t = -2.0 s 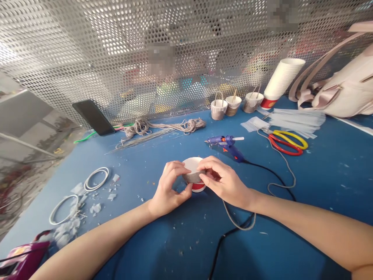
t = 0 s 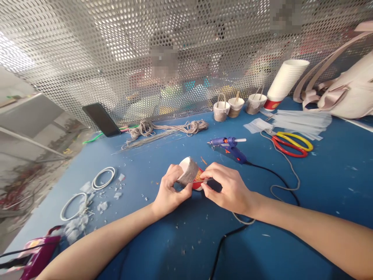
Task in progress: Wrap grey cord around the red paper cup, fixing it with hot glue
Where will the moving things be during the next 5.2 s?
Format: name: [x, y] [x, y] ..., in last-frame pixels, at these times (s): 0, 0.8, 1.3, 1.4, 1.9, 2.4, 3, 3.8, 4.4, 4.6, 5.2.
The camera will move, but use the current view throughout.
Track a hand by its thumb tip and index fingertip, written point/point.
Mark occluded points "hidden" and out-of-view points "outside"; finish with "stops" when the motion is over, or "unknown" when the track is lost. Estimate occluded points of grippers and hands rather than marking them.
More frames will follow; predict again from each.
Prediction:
blue hot glue gun: [230, 145] [229, 144] [233, 150] [232, 163] [225, 184] [222, 192] [221, 198] [224, 194] [224, 194] [223, 196] [231, 181]
long grey cord: [245, 222] [227, 230] stops
left hand: [190, 181]/[187, 186] [189, 179]/[189, 177] [186, 175]/[187, 171] [186, 174]/[186, 171] [187, 177]/[189, 176] [188, 180]/[190, 174] [189, 179]/[191, 175] [189, 180]/[191, 177] stops
right hand: [206, 183]/[202, 181] [228, 153]/[230, 149] [224, 158]/[225, 162] [224, 171]/[229, 175] [215, 189]/[226, 193] [217, 197]/[222, 197] [220, 197]/[224, 201] [218, 198]/[228, 200] [220, 199]/[227, 201] [219, 198]/[228, 202] [220, 190]/[235, 196]

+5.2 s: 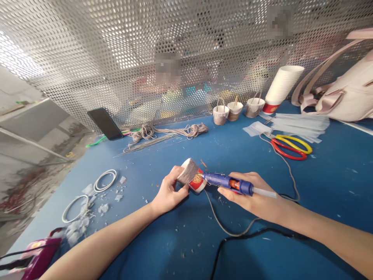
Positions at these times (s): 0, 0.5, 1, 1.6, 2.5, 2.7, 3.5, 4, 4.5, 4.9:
blue hot glue gun: [230, 183] [229, 187] [231, 185] [226, 189] [220, 196] [221, 196] [244, 155] [227, 148] [223, 153] [223, 153]
long grey cord: [227, 233] [227, 233] [227, 233] [227, 233] [227, 233] [227, 233] [227, 233] [227, 233] [220, 228] [224, 230]
left hand: [189, 184]/[191, 180] [189, 185]/[192, 182] [188, 184]/[190, 181] [187, 184]/[190, 181] [189, 183]/[190, 180] [189, 183]/[190, 180] [189, 180]/[189, 177] [187, 181]/[189, 178] [187, 183]/[187, 186] [190, 185]/[189, 189]
right hand: [219, 192]/[233, 198] [220, 192]/[232, 200] [225, 192]/[235, 195] [224, 194]/[234, 199] [221, 201]/[228, 205] [222, 201]/[227, 204] [231, 161]/[231, 171] [227, 155]/[231, 151] [197, 191]/[203, 176] [198, 192]/[205, 184]

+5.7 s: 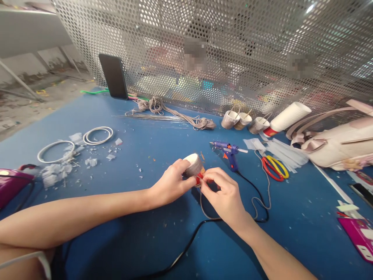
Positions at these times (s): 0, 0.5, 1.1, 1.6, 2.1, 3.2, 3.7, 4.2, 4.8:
red paper cup partly wrapped in cord: [195, 167] [195, 174] [196, 180] [195, 181] [195, 181] [196, 180] [196, 179] [196, 179] [202, 170]
long grey cord: [206, 215] [207, 215] [207, 214] [208, 214] [208, 214] [209, 213] [210, 214] [210, 214] [216, 211]
left hand: [193, 177]/[194, 176] [195, 182]/[195, 182] [199, 185]/[192, 185] [192, 185]/[192, 186] [195, 185]/[190, 186] [193, 182]/[190, 184] [194, 181]/[189, 184] [194, 178]/[185, 184] [194, 178]/[199, 179]
right hand: [204, 180]/[203, 187] [204, 182]/[204, 184] [206, 180]/[207, 187] [207, 180]/[207, 188] [207, 182]/[206, 188] [207, 178]/[208, 185] [206, 177]/[209, 183] [204, 176]/[207, 181] [210, 174]/[211, 180]

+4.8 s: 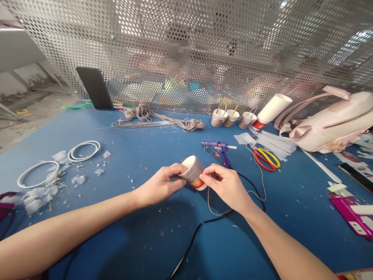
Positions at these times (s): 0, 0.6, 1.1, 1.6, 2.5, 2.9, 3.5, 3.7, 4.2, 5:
red paper cup partly wrapped in cord: [194, 173] [191, 177] [190, 173] [188, 176] [187, 172] [188, 166] [183, 162] stops
blue hot glue gun: [220, 149] [220, 149] [220, 149] [220, 149] [220, 149] [221, 148] [222, 167] [218, 176] [213, 182] [217, 178]
long grey cord: [212, 212] [212, 213] [209, 198] [198, 213] [208, 209] [212, 212] stops
left hand: [187, 182]/[192, 182] [192, 186]/[190, 186] [187, 183]/[184, 186] [184, 183]/[183, 184] [185, 181]/[184, 182] [185, 177]/[184, 175] [181, 169]/[179, 170] [181, 170]/[179, 171] stops
right hand: [201, 176]/[203, 181] [201, 181]/[202, 187] [199, 192]/[199, 202] [210, 212]/[207, 214] [200, 181]/[198, 183] [222, 154]/[226, 152] [213, 172]/[215, 182] [209, 181]/[213, 187] [205, 186]/[208, 187] [208, 183]/[214, 189]

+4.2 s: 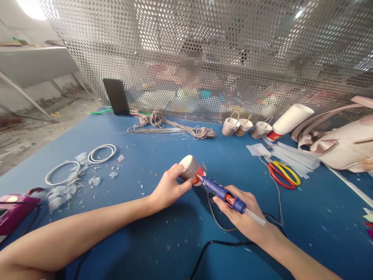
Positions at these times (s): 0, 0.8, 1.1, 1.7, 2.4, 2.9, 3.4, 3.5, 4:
red paper cup partly wrapped in cord: [192, 170] [192, 172] [193, 172] [194, 174] [194, 173] [195, 175] stops
blue hot glue gun: [225, 195] [229, 192] [231, 193] [235, 191] [227, 201] [238, 185] [239, 185] [241, 182] [240, 185]
right hand: [216, 199]/[219, 200] [220, 196]/[226, 203] [221, 196]/[226, 204] [225, 196]/[226, 203] [217, 204]/[221, 209] [227, 191]/[224, 197] [227, 192]/[228, 200] [228, 188]/[230, 200] [228, 190]/[226, 200]

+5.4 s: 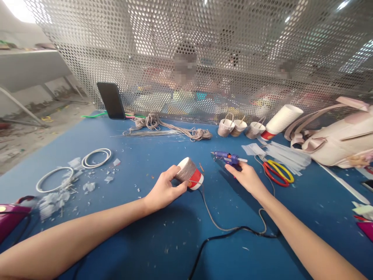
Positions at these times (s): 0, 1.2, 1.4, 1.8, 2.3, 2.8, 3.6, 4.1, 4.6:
red paper cup partly wrapped in cord: [190, 173] [191, 180] [192, 183] stops
long grey cord: [220, 228] [232, 222] [233, 223] [260, 212] stops
left hand: [186, 182]/[186, 182] [190, 187]/[189, 188] [190, 189]/[188, 190] [190, 189]/[187, 191] [191, 190]/[187, 192] [193, 189]/[186, 192] [192, 187]/[186, 192] [196, 190]/[185, 196] [191, 190]/[183, 198]
right hand: [228, 165]/[230, 164] [201, 182]/[199, 184] [200, 182]/[198, 185] [202, 184]/[200, 187] [201, 184]/[201, 189] stops

